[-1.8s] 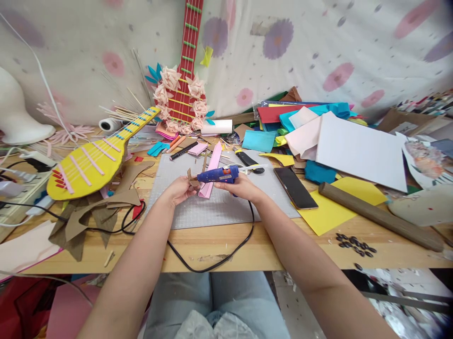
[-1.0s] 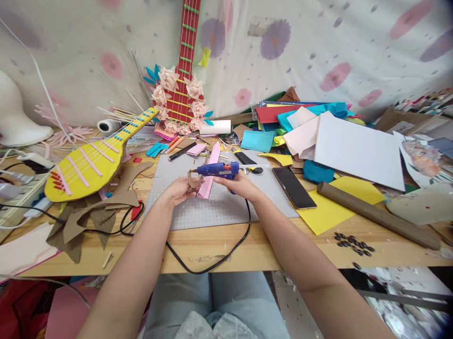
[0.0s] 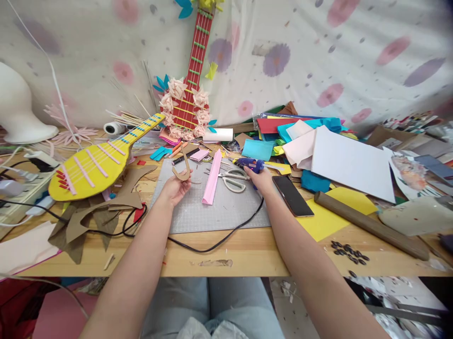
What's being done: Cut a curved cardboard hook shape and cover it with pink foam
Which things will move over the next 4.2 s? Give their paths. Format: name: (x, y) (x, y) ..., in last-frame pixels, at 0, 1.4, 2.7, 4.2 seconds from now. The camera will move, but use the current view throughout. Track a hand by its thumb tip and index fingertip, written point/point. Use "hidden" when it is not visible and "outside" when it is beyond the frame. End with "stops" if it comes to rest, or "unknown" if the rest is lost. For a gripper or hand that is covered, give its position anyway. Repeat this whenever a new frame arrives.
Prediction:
blue hot glue gun: (252, 165) (268, 175) stops
curved cardboard hook: (183, 174) (181, 173) (206, 191) (230, 146)
pink foam sheet: (212, 177) (212, 177) (202, 178) (204, 181)
left hand: (186, 171)/(192, 171) (184, 169)/(188, 167) (201, 176)/(200, 177) (194, 181)/(197, 180)
right hand: (246, 167)/(249, 172) (223, 187)/(227, 181) (205, 170)/(207, 173) (218, 155)/(214, 152)

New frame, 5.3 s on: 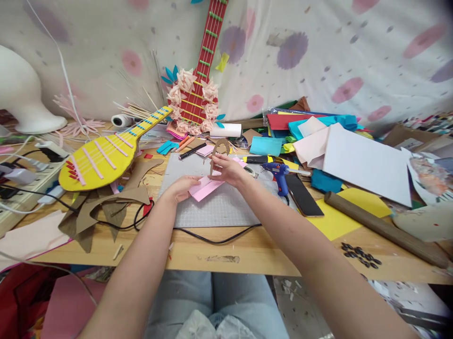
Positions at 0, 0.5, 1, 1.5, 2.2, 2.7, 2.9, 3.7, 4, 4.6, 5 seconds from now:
curved cardboard hook: (221, 146) (225, 134) (203, 177) (198, 182) (195, 184) (194, 179) (196, 178) (194, 179) (189, 178) (189, 179) (195, 171)
pink foam sheet: (208, 186) (213, 178) (211, 187) (211, 187) (211, 188) (212, 183) (213, 182) (216, 178) (210, 174) (209, 173) (214, 157)
left hand: (203, 183)/(210, 178) (204, 173)/(208, 161) (201, 177)/(209, 170) (202, 177)/(209, 171) (200, 175)/(207, 170) (202, 178)/(207, 170) (203, 179)/(206, 168) (200, 179)/(203, 169) (194, 179)/(198, 168) (195, 177)/(198, 172) (200, 172)/(199, 164)
right hand: (211, 158)/(210, 158) (217, 146)/(211, 148) (211, 171)/(208, 170) (204, 173)/(203, 173) (203, 173)/(202, 174) (212, 168)/(206, 159) (214, 171)/(204, 156) (220, 168)/(210, 159) (223, 159)/(229, 151) (219, 175)/(226, 158) (220, 165)/(234, 157)

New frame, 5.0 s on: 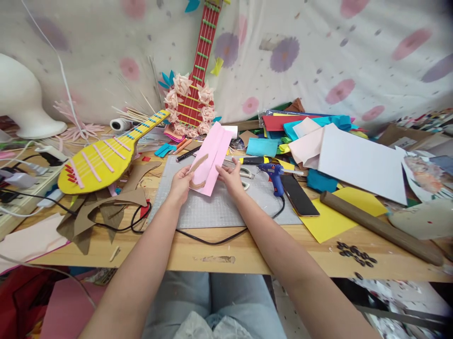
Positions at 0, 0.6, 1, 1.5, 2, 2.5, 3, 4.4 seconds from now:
curved cardboard hook: (192, 173) (194, 171) (197, 173) (197, 174) (198, 179) (198, 195) (195, 195) (184, 165)
pink foam sheet: (210, 159) (210, 150) (213, 151) (215, 151) (210, 156) (203, 168) (196, 167) (194, 137)
white-handled scissors: (241, 175) (241, 175) (241, 175) (241, 175) (241, 175) (241, 175) (241, 175) (232, 174)
left hand: (197, 173)/(196, 165) (203, 173)/(199, 166) (213, 184)/(208, 178) (210, 183)/(207, 178) (203, 174)/(200, 175) (202, 172)/(199, 174) (196, 170)/(193, 170) (197, 174)/(192, 168)
right hand: (216, 167)/(230, 158) (206, 180)/(218, 163) (209, 177)/(217, 163) (210, 178)/(217, 164) (210, 180)/(215, 167) (209, 189)/(209, 173) (208, 190)/(208, 178) (235, 179)/(236, 172)

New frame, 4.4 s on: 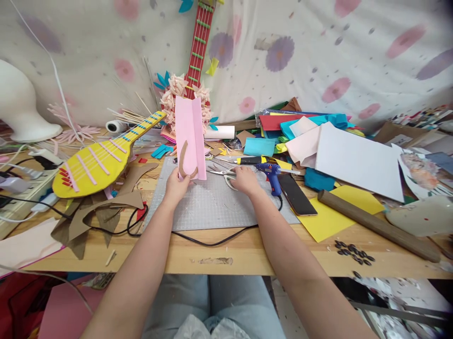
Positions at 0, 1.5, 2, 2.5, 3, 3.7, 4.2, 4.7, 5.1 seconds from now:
curved cardboard hook: (181, 167) (179, 170) (182, 172) (183, 173) (184, 174) (194, 176) (194, 177) (199, 182) (204, 186)
pink foam sheet: (190, 138) (169, 149) (176, 149) (181, 154) (183, 160) (190, 161) (192, 164) (195, 168) (200, 170)
white-handled scissors: (229, 175) (222, 184) (222, 181) (223, 181) (224, 180) (227, 179) stops
left hand: (194, 176)/(189, 170) (197, 172)/(195, 166) (200, 174)/(200, 166) (200, 176)/(200, 168) (200, 177)/(201, 169) (210, 182)/(211, 175) (207, 179)/(208, 173) (197, 172)/(197, 171) (205, 175)/(203, 174)
right hand: (232, 179)/(233, 173) (216, 191)/(226, 186) (218, 183)/(223, 186) (220, 183)/(226, 186) (220, 186)/(227, 188) (224, 183)/(227, 186) (224, 184)/(229, 186) (232, 185)/(232, 190) (232, 182)/(231, 191)

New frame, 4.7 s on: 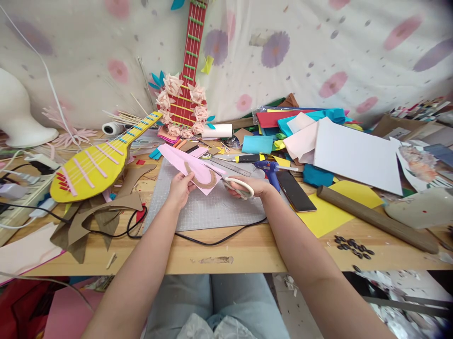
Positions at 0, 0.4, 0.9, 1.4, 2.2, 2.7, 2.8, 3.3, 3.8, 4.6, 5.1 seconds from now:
curved cardboard hook: (197, 182) (203, 186) (201, 186) (193, 186) (195, 192) (200, 190) (200, 190) (202, 193) (202, 193) (191, 197) (180, 209)
pink foam sheet: (193, 169) (198, 170) (198, 170) (185, 163) (199, 168) (198, 170) (198, 170) (202, 170) (202, 168) (201, 177) (210, 190)
white-handled scissors: (229, 182) (227, 180) (228, 179) (239, 182) (225, 181) (221, 180) (222, 180) (224, 179) (222, 178) (232, 180) (238, 187)
left hand: (195, 173)/(195, 171) (203, 175)/(201, 174) (201, 174)/(200, 173) (191, 172)/(190, 169) (198, 172)/(197, 169) (201, 174)/(201, 173) (201, 174)/(201, 173) (204, 176)/(204, 175) (205, 177)/(205, 175) (202, 178)/(203, 173) (202, 193)/(205, 191)
right hand: (230, 184)/(231, 189) (230, 181)/(230, 190) (228, 183)/(232, 185) (240, 186)/(241, 191) (226, 182)/(228, 188) (220, 180)/(223, 185) (220, 181)/(223, 185) (222, 181)/(226, 187) (220, 182)/(225, 184) (233, 184)/(235, 188) (241, 192)/(240, 194)

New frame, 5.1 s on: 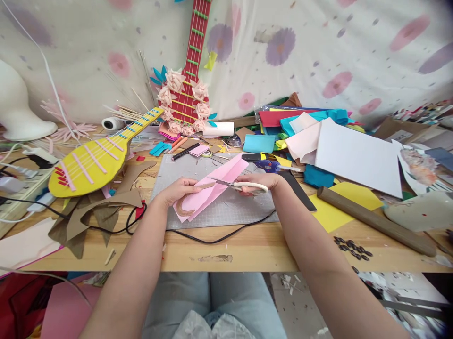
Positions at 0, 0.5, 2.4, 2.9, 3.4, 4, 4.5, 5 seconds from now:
curved cardboard hook: (180, 206) (179, 207) (170, 163) (172, 163) (173, 163) (174, 164) (177, 165) (178, 165)
pink foam sheet: (210, 188) (209, 191) (198, 172) (200, 172) (200, 172) (199, 173) (197, 175) (192, 174)
white-handled scissors: (239, 186) (237, 187) hidden (221, 182) stops
left hand: (202, 191)/(206, 189) (203, 193)/(206, 192) (196, 169)/(191, 167) (196, 170)/(191, 168) (197, 170)/(192, 167) (198, 171)/(193, 167) (202, 172)/(196, 169) (203, 173)/(199, 169)

